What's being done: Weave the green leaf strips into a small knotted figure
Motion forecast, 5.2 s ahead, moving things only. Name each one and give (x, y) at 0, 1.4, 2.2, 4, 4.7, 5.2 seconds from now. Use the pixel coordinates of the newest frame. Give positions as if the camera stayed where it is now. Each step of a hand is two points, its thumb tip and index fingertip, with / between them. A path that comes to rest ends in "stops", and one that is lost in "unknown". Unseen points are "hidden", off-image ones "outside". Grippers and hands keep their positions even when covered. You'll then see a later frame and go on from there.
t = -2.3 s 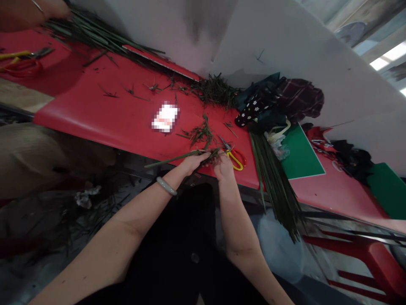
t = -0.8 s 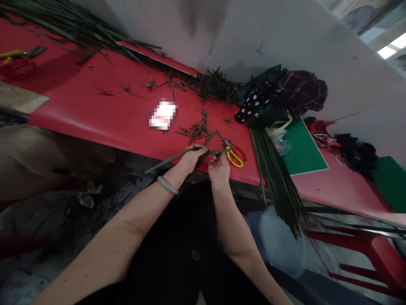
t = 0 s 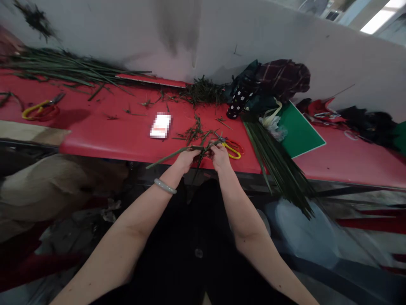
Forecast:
left hand: (203, 151)/(204, 149) (206, 151)/(204, 151) (204, 155)/(206, 151) (211, 162)/(209, 159) (210, 152)/(207, 155) (206, 156)/(207, 156)
right hand: (210, 143)/(212, 145) (209, 149)/(210, 148) (210, 149)/(210, 149) (212, 146)/(211, 147) (214, 145)/(213, 147) (201, 149)/(204, 154)

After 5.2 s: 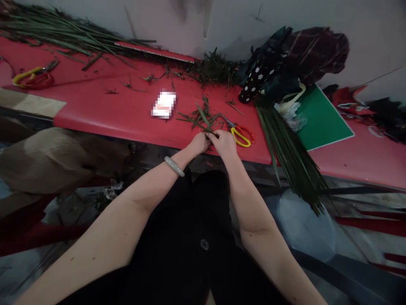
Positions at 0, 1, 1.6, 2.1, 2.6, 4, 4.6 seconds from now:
woven green leaf-strip figure: (211, 133) (210, 127) (207, 130) (205, 126) (206, 129) (207, 137) (206, 136)
left hand: (213, 141)/(214, 141) (206, 127)/(206, 129) (208, 134)/(206, 123) (203, 124)/(203, 127) (204, 128)/(203, 128) (213, 138)/(212, 139) (207, 134)/(207, 134)
right hand: (208, 132)/(211, 138) (218, 125)/(216, 128) (211, 131)/(213, 139) (214, 132)/(209, 137) (222, 129)/(216, 131) (212, 130)/(211, 131) (210, 143)/(211, 148)

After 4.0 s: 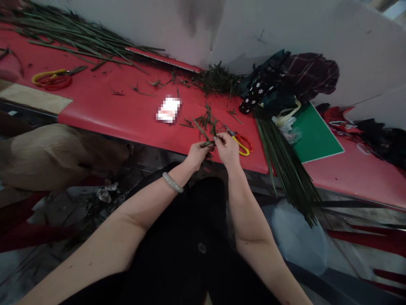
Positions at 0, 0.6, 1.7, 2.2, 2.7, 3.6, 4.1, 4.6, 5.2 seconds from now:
woven green leaf-strip figure: (209, 144) (209, 143) (213, 146) (219, 148) (211, 151) (214, 149) stops
left hand: (215, 145)/(215, 146) (210, 141)/(210, 141) (214, 148)/(214, 147) (220, 151)/(219, 150) (217, 148)/(214, 152) (212, 154)/(215, 148) (214, 147)/(213, 150) (213, 154)/(216, 149) (216, 150)/(216, 155)
right hand: (216, 138)/(214, 138) (212, 150)/(213, 155) (219, 141)/(218, 142) (238, 137)/(236, 143) (252, 136)/(247, 142) (223, 143)/(221, 147) (215, 150)/(213, 149) (219, 148)/(216, 148) (218, 147)/(216, 147)

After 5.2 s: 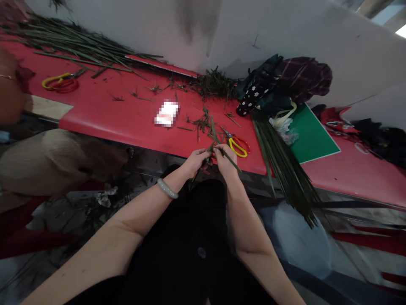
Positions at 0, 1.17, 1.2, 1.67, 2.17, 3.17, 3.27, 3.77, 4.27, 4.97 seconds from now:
woven green leaf-strip figure: (212, 150) (210, 152) (211, 153) (208, 147) (213, 152) (204, 142) (205, 142) (203, 141) (208, 142) (205, 145)
left hand: (213, 152)/(213, 156) (213, 154)/(210, 155) (213, 154)/(210, 155) (210, 150)/(207, 149) (215, 151)/(212, 153) (203, 141)/(205, 135) (205, 142)/(206, 137) (203, 141)/(203, 138) (207, 144)/(204, 141) (207, 142)/(200, 139)
right hand: (215, 149)/(213, 149) (215, 151)/(215, 155) (216, 150)/(215, 155) (215, 145)/(214, 149) (212, 143)/(210, 134) (210, 151)/(203, 146) (210, 150)/(204, 146) (216, 153)/(208, 145) (215, 144)/(212, 140) (210, 154)/(213, 160)

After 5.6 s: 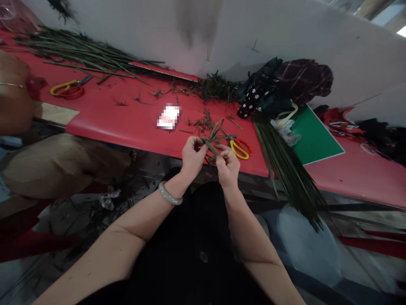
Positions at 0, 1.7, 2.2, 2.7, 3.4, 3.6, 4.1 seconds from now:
woven green leaf-strip figure: (209, 144) (220, 162) (223, 166) (220, 166) (214, 156) stops
left hand: (206, 146)/(202, 145) (222, 161)/(222, 154) (224, 167)/(220, 163) (224, 171)/(219, 164) (217, 159)/(215, 157) stops
right hand: (218, 156)/(219, 161) (224, 146)/(219, 151) (226, 141)/(222, 149) unknown

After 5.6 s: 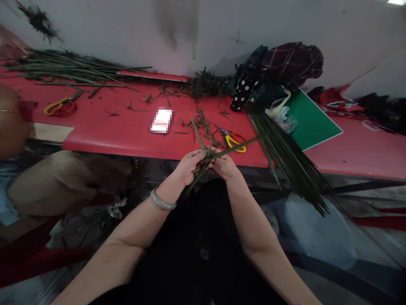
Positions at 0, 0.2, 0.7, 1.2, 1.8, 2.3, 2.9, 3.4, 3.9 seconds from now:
woven green leaf-strip figure: (209, 157) (212, 165) (215, 168) (208, 148) (208, 135) (208, 132) (203, 131) (202, 131) (217, 128)
left hand: (206, 152)/(209, 154) (213, 159)/(213, 163) (217, 165)/(217, 169) (207, 145)/(208, 148) (209, 138)/(207, 137) (206, 130)/(207, 131) (201, 130)/(202, 129) (200, 129)/(200, 128) (208, 133)/(206, 132)
right hand: (212, 158)/(206, 149) (210, 153)/(204, 156) (206, 153)/(205, 156) (211, 146)/(210, 144) (212, 132)/(212, 135) (214, 126)/(212, 131) (213, 129)/(211, 130) (205, 136)/(203, 136) (218, 135)/(218, 133)

